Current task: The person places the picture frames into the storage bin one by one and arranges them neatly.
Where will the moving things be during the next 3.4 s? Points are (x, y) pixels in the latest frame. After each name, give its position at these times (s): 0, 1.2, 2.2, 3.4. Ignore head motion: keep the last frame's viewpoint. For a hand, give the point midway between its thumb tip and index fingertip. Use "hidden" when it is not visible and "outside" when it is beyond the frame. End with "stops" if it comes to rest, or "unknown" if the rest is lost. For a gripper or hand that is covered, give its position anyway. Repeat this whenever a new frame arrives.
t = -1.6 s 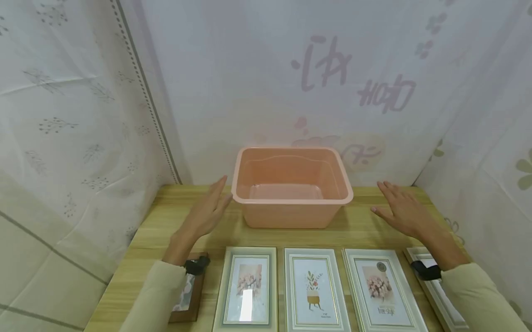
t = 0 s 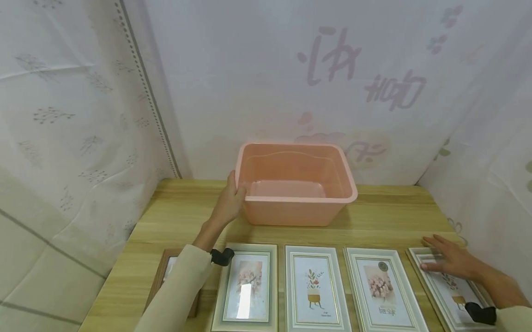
cream picture frame with potted plant print: (453, 290) (445, 284) (449, 264) (424, 217)
right hand: (421, 254) (434, 253) (445, 226) (441, 187)

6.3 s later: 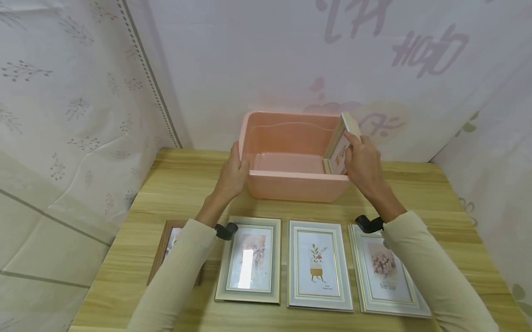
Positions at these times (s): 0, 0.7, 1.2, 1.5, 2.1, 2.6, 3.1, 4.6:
white picture frame with pink flower photo: (387, 269) (387, 269) (387, 269) (387, 269) (387, 269) (387, 269) (386, 268) (396, 247)
right hand: (344, 138) (347, 142) (352, 137) (375, 153) (377, 204) (377, 225) (377, 237) (403, 215)

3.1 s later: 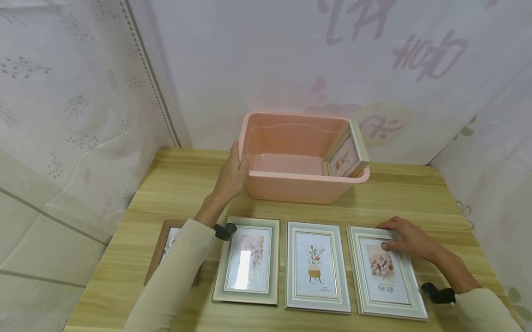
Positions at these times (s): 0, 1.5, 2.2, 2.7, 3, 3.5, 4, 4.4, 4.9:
white picture frame with pink flower photo: (385, 270) (395, 250) (400, 239) (398, 220) (393, 205) (387, 144) (366, 124) (355, 131) (345, 137)
right hand: (375, 239) (402, 217) (413, 213) (419, 190) (418, 183) (438, 124) (398, 104) (376, 109) (360, 117)

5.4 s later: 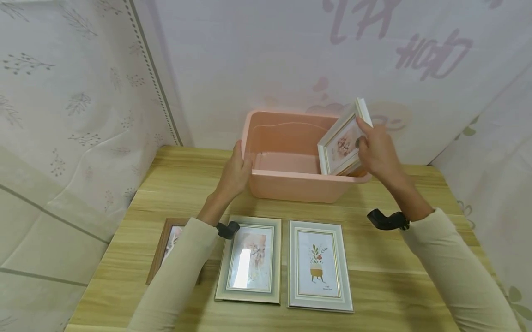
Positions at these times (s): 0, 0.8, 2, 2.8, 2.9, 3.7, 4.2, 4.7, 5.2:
white picture frame with potted plant print: (318, 264) (318, 264) (318, 264) (318, 264) (318, 264) (318, 264) (319, 264) (319, 258) (321, 248)
right hand: (357, 125) (345, 141) (339, 145) (312, 213) (312, 218) (313, 231) (313, 230) (314, 220) (318, 211)

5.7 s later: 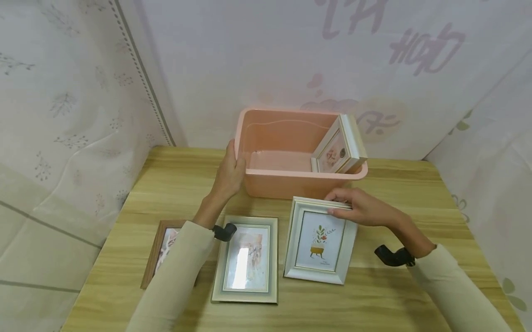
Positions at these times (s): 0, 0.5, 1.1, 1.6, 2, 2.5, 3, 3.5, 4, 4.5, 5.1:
white picture frame with potted plant print: (321, 240) (323, 223) (331, 192) (348, 162) (353, 145) (356, 132) (350, 121) (351, 116) (348, 124) (343, 133) (334, 143)
right hand: (324, 212) (326, 195) (348, 165) (376, 136) (385, 116) (384, 102) (380, 91) (377, 87) (364, 96) (357, 105) (344, 121)

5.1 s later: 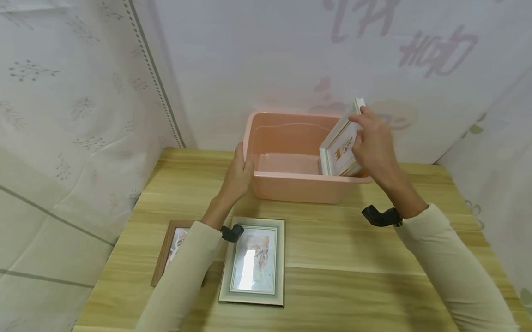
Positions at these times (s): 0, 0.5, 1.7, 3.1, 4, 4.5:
white picture frame with potted plant print: (342, 146) (336, 150) (329, 151) (335, 152) stops
right hand: (353, 124) (346, 135) (332, 151) (311, 162) (272, 206) (264, 222)

